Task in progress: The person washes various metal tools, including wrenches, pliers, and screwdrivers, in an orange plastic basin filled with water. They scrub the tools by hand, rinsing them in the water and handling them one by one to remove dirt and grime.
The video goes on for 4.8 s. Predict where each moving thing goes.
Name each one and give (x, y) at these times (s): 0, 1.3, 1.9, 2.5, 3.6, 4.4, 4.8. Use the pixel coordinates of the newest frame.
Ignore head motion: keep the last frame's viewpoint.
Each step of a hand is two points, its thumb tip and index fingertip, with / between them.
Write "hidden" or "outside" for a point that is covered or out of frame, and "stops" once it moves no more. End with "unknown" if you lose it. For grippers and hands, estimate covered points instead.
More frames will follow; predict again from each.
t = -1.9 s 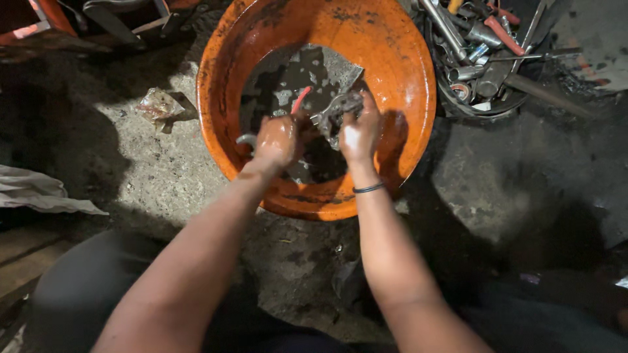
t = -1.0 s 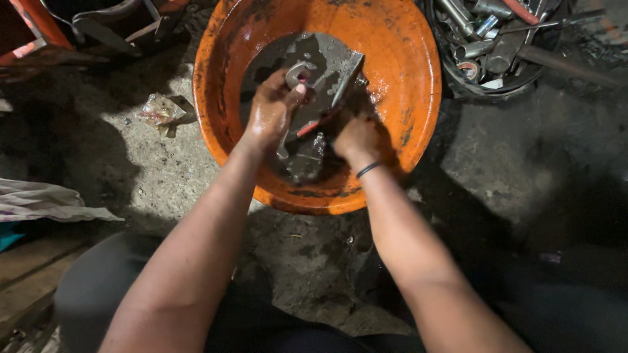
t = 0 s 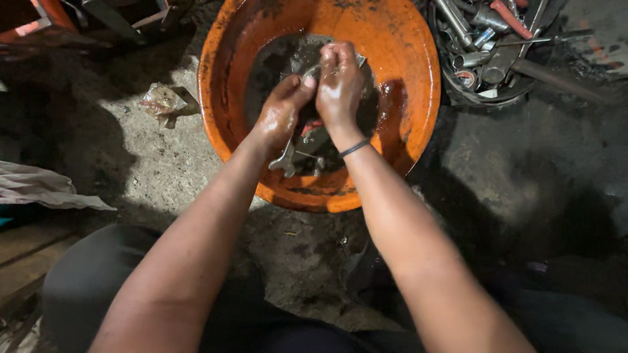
large silver open-end wrench: (300, 116) (305, 104) (289, 71) (294, 79) (306, 91) (301, 11) outside
dark grey scrubbing rag: (329, 67) (346, 96) (294, 43) (294, 61) (336, 79) (342, 118) (342, 118)
left hand: (309, 82)/(317, 88) (304, 65)/(318, 67) (283, 40)/(301, 52) (282, 46)/(309, 51) (309, 84)/(309, 91) (322, 63)/(305, 21) (313, 106)/(276, 60)
right hand: (327, 54)/(325, 54) (345, 113)/(344, 90) (312, 51)/(295, 26) (309, 77)/(299, 57) (334, 88)/(336, 73) (326, 81)/(318, 73) outside/(336, 6)

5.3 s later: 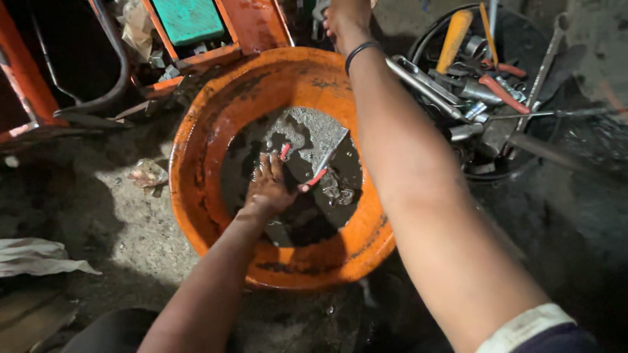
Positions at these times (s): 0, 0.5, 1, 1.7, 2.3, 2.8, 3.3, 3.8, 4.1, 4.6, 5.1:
red-handled pliers: (297, 175) (297, 175) (294, 183) (279, 159) (293, 167) (281, 169) (277, 164) (305, 180) (289, 169) (308, 190) (264, 176)
dark grey scrubbing rag: (337, 188) (337, 188) (327, 199) (290, 155) (309, 159) (327, 182) (315, 180) (333, 132) (328, 138) (324, 148) (286, 168)
left hand: (305, 187)/(271, 152) (304, 185)/(272, 156) (280, 191)/(273, 190) (275, 169)/(273, 169) (284, 174)/(282, 174) (270, 162)/(279, 162) (280, 185)/(282, 163) (308, 208)/(304, 194) (303, 204)/(299, 184) (315, 223)/(319, 210) (271, 185)/(274, 177)
right hand: (330, 3)/(328, 8) (312, 54)/(312, 58) (322, 199)/(324, 194) (288, 168)/(305, 151) (309, 163)/(314, 156) (323, 199)/(328, 185) (314, 174)/(308, 171) (318, 141)/(321, 137) (310, 149)/(316, 143) (323, 135)/(319, 144) (277, 162)/(278, 159)

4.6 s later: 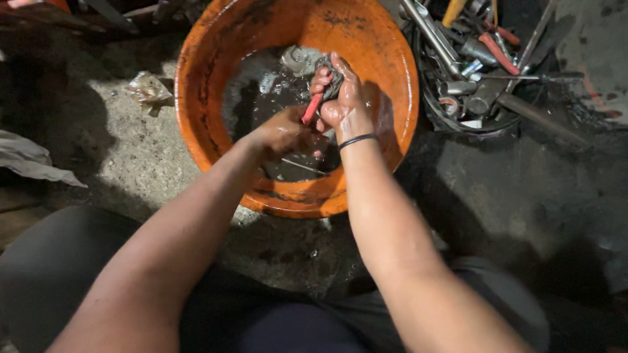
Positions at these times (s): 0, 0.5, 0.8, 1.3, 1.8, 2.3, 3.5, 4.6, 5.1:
red-handled pliers: (312, 108) (268, 91) (258, 79) (282, 70) (271, 79) (276, 80) (272, 67) outside hidden
dark grey scrubbing rag: (331, 78) (290, 95) (268, 105) (341, 118) (312, 135) (296, 90) (293, 109) (312, 134) (312, 134)
left hand: (317, 138)/(322, 127) (275, 98)/(278, 91) (249, 69)/(261, 76) (262, 67)/(281, 72) (245, 59)/(286, 87) (277, 80)/(288, 95) (272, 62)/(288, 76) (312, 123)/(276, 61) (312, 124)/(277, 66)
right hand: (337, 50)/(331, 60) (284, 73)/(285, 72) (259, 119)/(257, 103) (319, 131)/(338, 115) (299, 137)/(305, 133) (289, 88)/(298, 85) (292, 114)/(300, 106) outside (329, 30)/(349, 24)

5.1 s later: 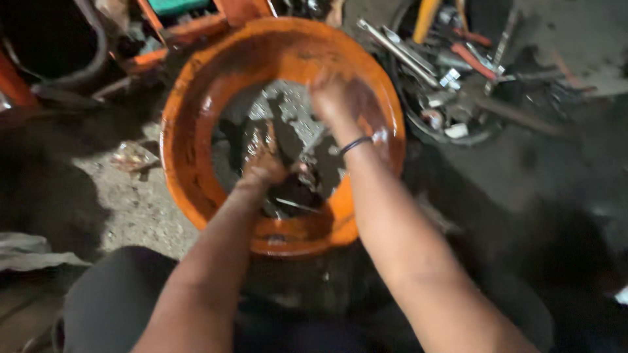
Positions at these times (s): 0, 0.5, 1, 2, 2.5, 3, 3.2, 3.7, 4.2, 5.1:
long steel socket wrench handle: (313, 147) (313, 147) (308, 133) (325, 171) (304, 158) (284, 152) (278, 153) (279, 156) (286, 148) (256, 147)
dark grey scrubbing rag: (308, 176) (321, 157) (341, 137) (335, 117) (330, 114) (329, 150) (330, 135) (275, 168) (293, 160) (302, 175)
left hand: (308, 167)/(265, 119) (288, 165)/(288, 161) (301, 167)/(292, 165) (311, 198)/(303, 194) (287, 183)/(280, 176) (275, 165)/(282, 174) (265, 161)/(277, 164) (252, 145)/(276, 157) (273, 154)/(283, 149) (257, 111)/(258, 126)
right hand: (307, 79)/(325, 69) (319, 161)/(322, 157) (325, 154)/(332, 145) (353, 102)/(338, 106) (341, 89)/(332, 96) (316, 162)/(319, 141) (326, 145)/(325, 138) (268, 150)/(276, 148) (296, 144)/(282, 151) (295, 157)/(289, 162)

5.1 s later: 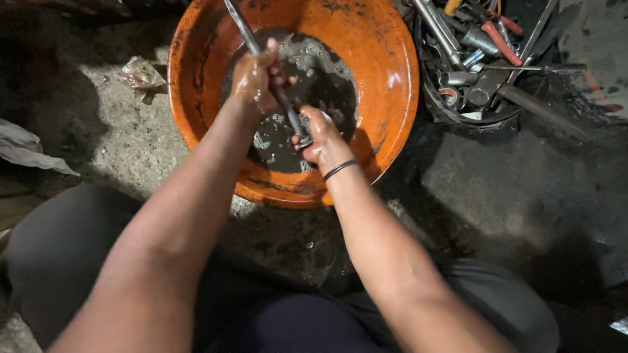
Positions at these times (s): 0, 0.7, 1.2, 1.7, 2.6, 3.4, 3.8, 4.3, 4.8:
long steel socket wrench handle: (267, 71) (290, 74) (267, 81) (271, 69) (275, 100) (291, 106) (292, 107) (287, 109) (302, 110)
dark grey scrubbing rag: (306, 126) (350, 78) (329, 102) (271, 34) (291, 109) (341, 93) (347, 94) (263, 52) (318, 50)
left hand: (273, 42)/(271, 59) (294, 77)/(297, 59) (276, 54)/(274, 42) (260, 39)/(268, 29) (266, 89)/(290, 62) (267, 58)/(276, 53) (269, 48)/(279, 48) (259, 52)/(277, 54) (305, 63)/(309, 59)
right hand: (303, 106)/(296, 111) (341, 82)/(355, 81) (335, 106)/(346, 95) (266, 46)/(271, 31) (286, 92)/(284, 95) (325, 113)/(342, 87) (325, 112)/(339, 91) (252, 55)/(263, 42) (335, 20)/(322, 31)

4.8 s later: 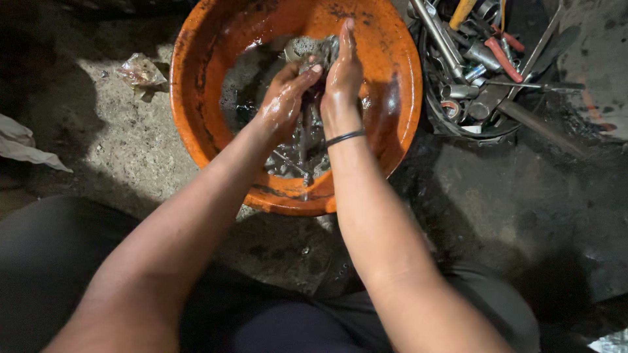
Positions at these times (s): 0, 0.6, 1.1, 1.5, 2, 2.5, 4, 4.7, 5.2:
long steel socket wrench handle: (307, 116) (290, 121) (284, 103) (250, 68) (260, 60) outside hidden hidden hidden
silver open-end wrench: hidden hidden hidden hidden hidden hidden hidden (304, 71) (270, 92)
dark grey scrubbing rag: (327, 57) (286, 101) (287, 101) (317, 115) (319, 112) (320, 109) (319, 115) (324, 114) (269, 101)
left hand: (314, 69)/(317, 65) (279, 81)/(282, 63) (269, 60)/(276, 42) outside outside (281, 104)/(273, 57) (279, 100)/(279, 82) (300, 97)/(303, 91) (253, 68)/(286, 94)
right hand: (345, 28)/(331, 38) (280, 109)/(271, 88) (273, 99)/(270, 103) (307, 139)/(312, 131) (298, 107)/(295, 96) outside/(353, 11) (315, 118)/(322, 102) (315, 124)/(329, 98) (254, 108)/(261, 100)

